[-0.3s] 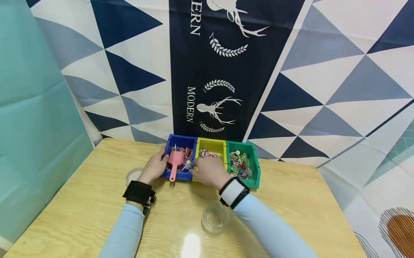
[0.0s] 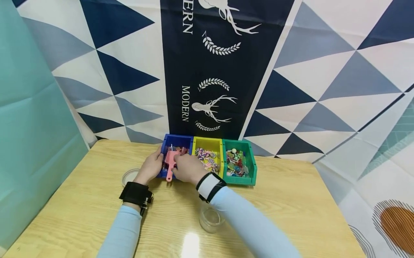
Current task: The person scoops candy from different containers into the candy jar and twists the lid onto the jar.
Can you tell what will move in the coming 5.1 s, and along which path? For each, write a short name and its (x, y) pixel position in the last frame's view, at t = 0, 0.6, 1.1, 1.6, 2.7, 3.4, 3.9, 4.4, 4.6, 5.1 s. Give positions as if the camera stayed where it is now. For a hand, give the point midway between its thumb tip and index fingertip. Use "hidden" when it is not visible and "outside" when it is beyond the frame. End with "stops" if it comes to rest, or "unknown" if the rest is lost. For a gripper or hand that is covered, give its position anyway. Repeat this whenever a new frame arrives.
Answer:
pink plastic scoop: (171, 159) (176, 157) (183, 158) (187, 159) hidden hidden (193, 163) (189, 163) (188, 164) (185, 163)
joined blue, yellow and green candy bins: (208, 159) (213, 161) (220, 162) stops
left hand: (169, 148) (173, 151) (181, 151) stops
right hand: (181, 166) (180, 173) (189, 173) (196, 160) (197, 154) (198, 159) (201, 161) (200, 164) (199, 163) (197, 159)

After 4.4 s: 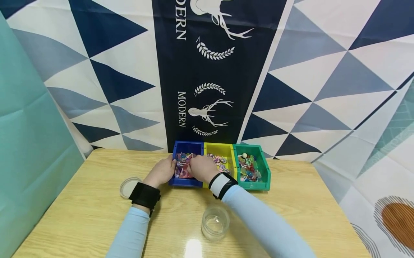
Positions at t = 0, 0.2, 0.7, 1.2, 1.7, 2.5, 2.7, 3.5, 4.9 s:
pink plastic scoop: (188, 169) (187, 170) (184, 169) (185, 167) (185, 169) (188, 164) (191, 161) (208, 167) (225, 211)
right hand: (199, 169) (198, 168) (196, 165) (199, 163) (196, 168) (204, 164) (208, 162) (227, 169) (240, 206)

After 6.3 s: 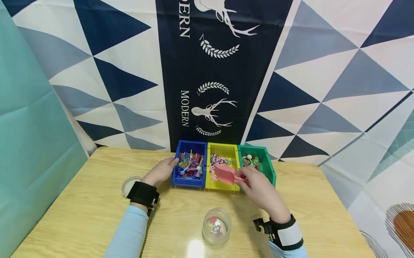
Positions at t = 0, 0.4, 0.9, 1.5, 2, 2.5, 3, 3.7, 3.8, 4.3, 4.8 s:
pink plastic scoop: (226, 175) (210, 153) (197, 145) (195, 156) (193, 159) (188, 155) (193, 154) (196, 155) (196, 156) (188, 158) (189, 157)
right hand: (242, 180) (222, 154) (208, 149) (205, 152) (205, 154) (198, 152) (208, 151) (210, 152) (208, 153) (200, 155) (204, 160)

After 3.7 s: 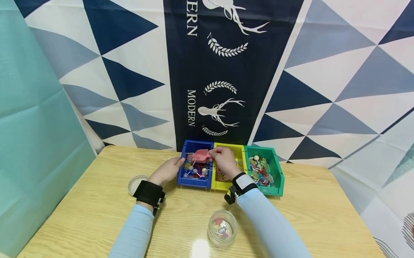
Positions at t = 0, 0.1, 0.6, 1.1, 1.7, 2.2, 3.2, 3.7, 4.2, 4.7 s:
pink plastic scoop: (202, 156) (202, 156) (194, 158) (195, 157) (196, 155) (195, 156) (201, 154) (215, 155) (227, 176) (235, 207)
right hand: (216, 152) (215, 153) (206, 155) (211, 160) (210, 159) (209, 158) (217, 156) (232, 161) (246, 177) (255, 200)

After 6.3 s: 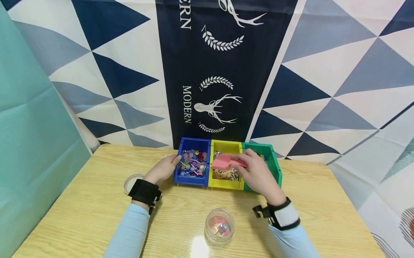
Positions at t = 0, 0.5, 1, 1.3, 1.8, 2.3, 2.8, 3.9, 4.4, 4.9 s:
pink plastic scoop: (224, 161) (198, 158) (195, 161) (195, 162) (191, 156) (191, 153) (192, 154) (194, 155) (191, 158) (195, 155)
right hand: (237, 162) (211, 154) (209, 155) (209, 156) (204, 160) (204, 157) (205, 156) (206, 153) (203, 156) (209, 152)

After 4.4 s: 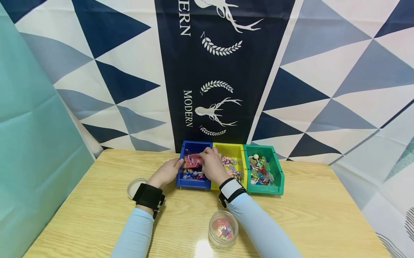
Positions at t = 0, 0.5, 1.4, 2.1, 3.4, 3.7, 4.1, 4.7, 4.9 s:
pink plastic scoop: (193, 161) (197, 157) (214, 161) (239, 204) (235, 215) (237, 215) (241, 203) (213, 171) (203, 168)
right hand: (205, 159) (210, 155) (231, 162) (256, 193) (250, 207) (251, 207) (256, 196) (226, 170) (215, 165)

